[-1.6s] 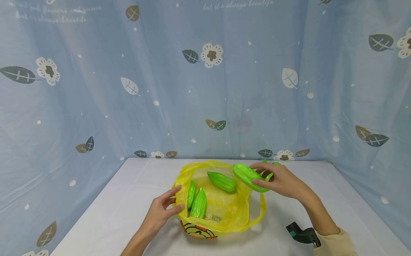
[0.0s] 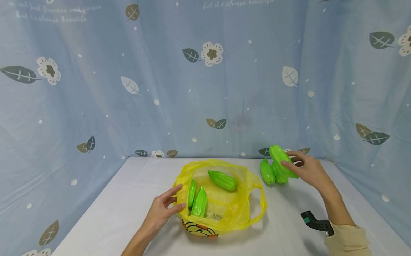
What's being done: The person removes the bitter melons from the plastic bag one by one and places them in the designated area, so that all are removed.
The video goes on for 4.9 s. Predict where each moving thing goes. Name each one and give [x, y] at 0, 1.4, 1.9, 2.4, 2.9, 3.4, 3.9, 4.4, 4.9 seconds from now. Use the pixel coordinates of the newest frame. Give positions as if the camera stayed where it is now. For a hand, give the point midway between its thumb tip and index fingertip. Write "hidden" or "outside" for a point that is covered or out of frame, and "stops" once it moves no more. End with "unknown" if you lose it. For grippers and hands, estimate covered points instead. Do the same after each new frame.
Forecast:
green bitter melon: [283, 161] [295, 169] [294, 172] stops
right hand: [285, 159] [298, 166] [299, 171] [298, 172] [298, 173] [299, 172] [301, 170] [297, 165] [289, 160]

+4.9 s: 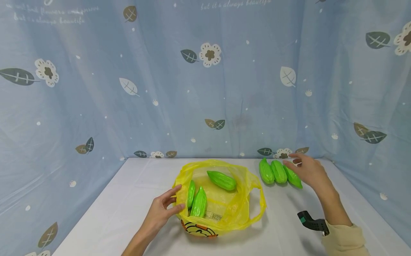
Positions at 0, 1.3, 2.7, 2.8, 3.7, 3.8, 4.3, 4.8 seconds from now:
right hand: [287, 160] [263, 168] [231, 182] [228, 183] [215, 184] [214, 184] stops

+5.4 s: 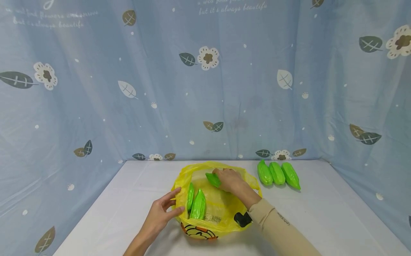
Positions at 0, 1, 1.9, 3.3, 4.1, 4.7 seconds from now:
green bitter melon: [215, 181] [215, 182] [216, 184] [260, 176] [276, 192] [275, 200]
right hand: [214, 182] [216, 182] [215, 187] [257, 176] [272, 189] [270, 196]

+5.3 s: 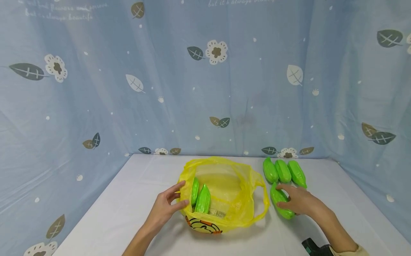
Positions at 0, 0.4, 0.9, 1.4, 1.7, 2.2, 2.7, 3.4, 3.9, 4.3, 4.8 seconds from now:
right hand: [276, 199] [277, 199] [277, 197] [277, 196] [277, 194] [273, 185] [254, 180] [227, 184] [218, 187] [214, 190] [208, 191]

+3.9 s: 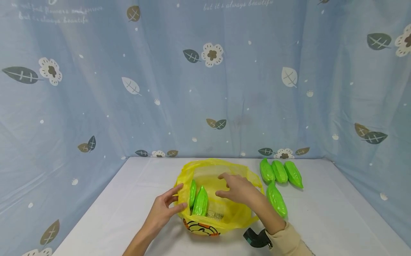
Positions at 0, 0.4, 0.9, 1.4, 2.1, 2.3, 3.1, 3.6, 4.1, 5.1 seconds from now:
green bitter melon: [200, 203] [200, 203] [200, 203] [200, 203] [200, 203] [201, 205] [202, 207] [202, 206] [205, 205] [214, 201]
right hand: [215, 189] [212, 191] [206, 193] [199, 195] [197, 197] [196, 199] [196, 203] [196, 203] [197, 203] [207, 196]

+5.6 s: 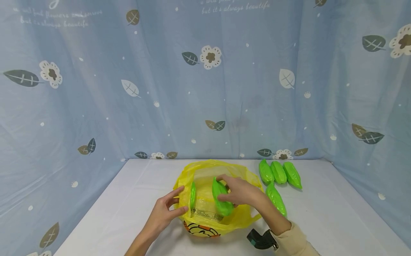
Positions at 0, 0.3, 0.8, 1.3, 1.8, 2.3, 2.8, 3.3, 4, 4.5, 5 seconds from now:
green bitter melon: [222, 198] [227, 199] [238, 198] [247, 198] [255, 198] [262, 193] [270, 191] [276, 190] [286, 194] [291, 197] [292, 201]
right hand: [214, 192] [220, 191] [231, 191] [240, 192] [249, 191] [258, 185] [267, 182] [273, 182] [282, 185] [287, 189] [287, 194]

